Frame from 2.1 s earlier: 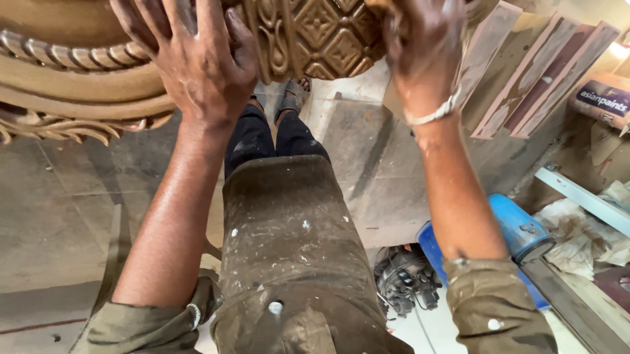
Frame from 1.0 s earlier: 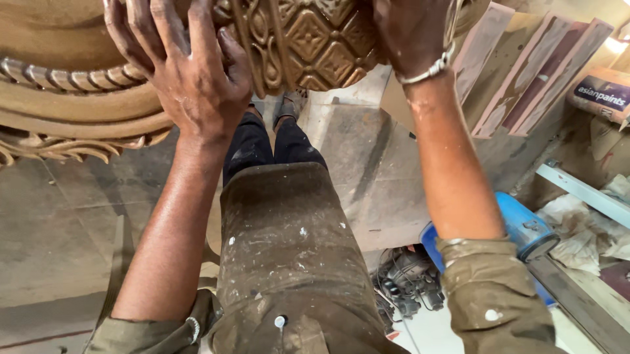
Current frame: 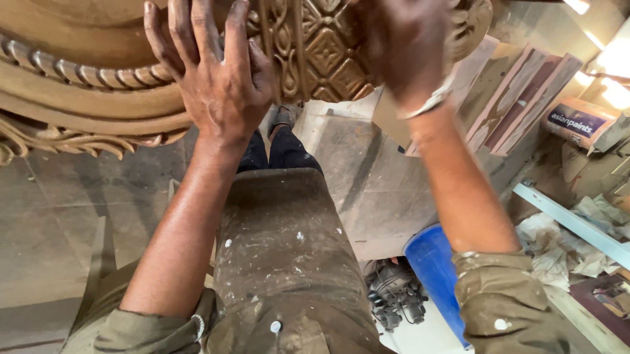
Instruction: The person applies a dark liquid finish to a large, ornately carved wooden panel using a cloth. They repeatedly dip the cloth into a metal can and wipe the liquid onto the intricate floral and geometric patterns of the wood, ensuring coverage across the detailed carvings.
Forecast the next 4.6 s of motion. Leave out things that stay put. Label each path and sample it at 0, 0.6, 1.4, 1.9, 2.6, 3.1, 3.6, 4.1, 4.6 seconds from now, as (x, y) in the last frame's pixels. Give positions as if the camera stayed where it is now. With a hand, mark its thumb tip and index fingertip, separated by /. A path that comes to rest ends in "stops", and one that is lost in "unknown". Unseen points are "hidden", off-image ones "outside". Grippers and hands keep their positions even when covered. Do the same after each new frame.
stained orange-brown cloth: hidden (372, 2) outside outside outside (279, 60) (251, 10) outside outside
left hand: (237, 55)/(238, 3) (238, 60)/(228, 19) (269, 59)/(235, 11) (250, 64)/(213, 26) (208, 61)/(184, 22) (203, 43)/outside (216, 58)/(199, 3) (218, 57)/(202, 0) (221, 57)/outside
right hand: (350, 12)/(351, 3) (385, 21)/outside (282, 23)/outside outside outside (299, 64)/(269, 48) (264, 21)/(251, 14) outside outside

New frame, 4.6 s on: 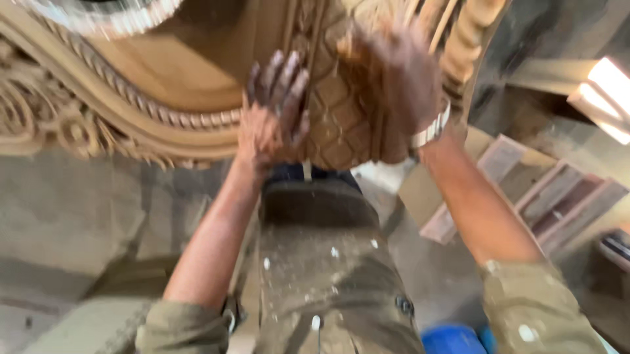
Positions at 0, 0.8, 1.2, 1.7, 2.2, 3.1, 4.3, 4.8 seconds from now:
stained orange-brown cloth: (351, 47) (394, 63) (370, 44) (365, 32) (365, 30) hidden hidden hidden
left hand: (305, 116)/(306, 75) (309, 81)/(316, 36) (308, 81)/(314, 38) (307, 80)/(312, 38) (305, 81)/(308, 32) (293, 80)/(300, 27) (301, 80)/(308, 28) (301, 81)/(307, 30)
right hand: (380, 51)/(362, 36) (394, 74)/(394, 63) (372, 47)/(373, 32) (369, 40)/(370, 28) (356, 26)/(365, 22) (342, 35)/(328, 34) unknown

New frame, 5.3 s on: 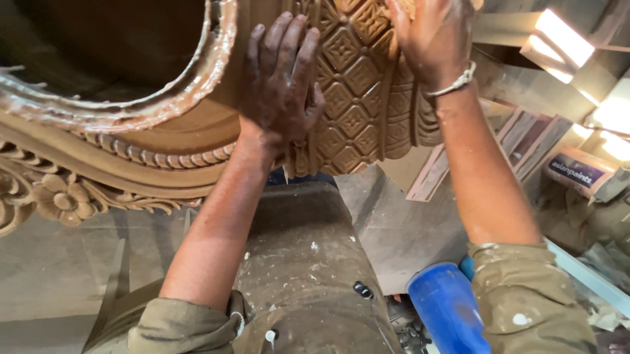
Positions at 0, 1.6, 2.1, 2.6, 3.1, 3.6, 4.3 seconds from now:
stained orange-brown cloth: (403, 12) hidden (394, 3) outside outside outside outside
left hand: (314, 86)/(311, 30) (309, 87)/(312, 44) (314, 88)/(313, 44) (321, 85)/(321, 41) (343, 78)/(339, 26) (344, 92)/(336, 34) (319, 83)/(316, 32)

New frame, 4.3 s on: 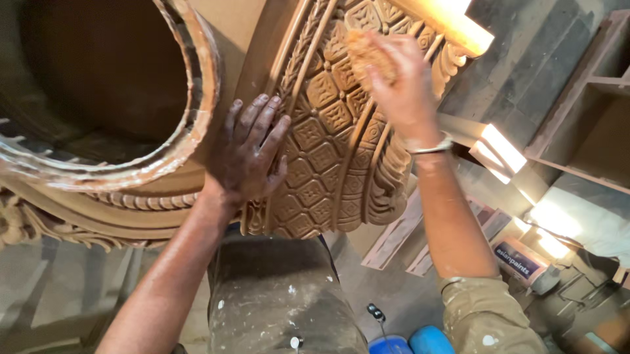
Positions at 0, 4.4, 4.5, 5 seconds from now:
stained orange-brown cloth: (370, 57) (376, 72) (386, 74) (382, 68)
left hand: (282, 155)/(285, 116) (279, 133)/(280, 92) (279, 136)/(280, 94) (286, 136)/(288, 98)
right hand: (368, 72)/(367, 37) (380, 85)/(372, 76) (388, 82)/(380, 77) unknown

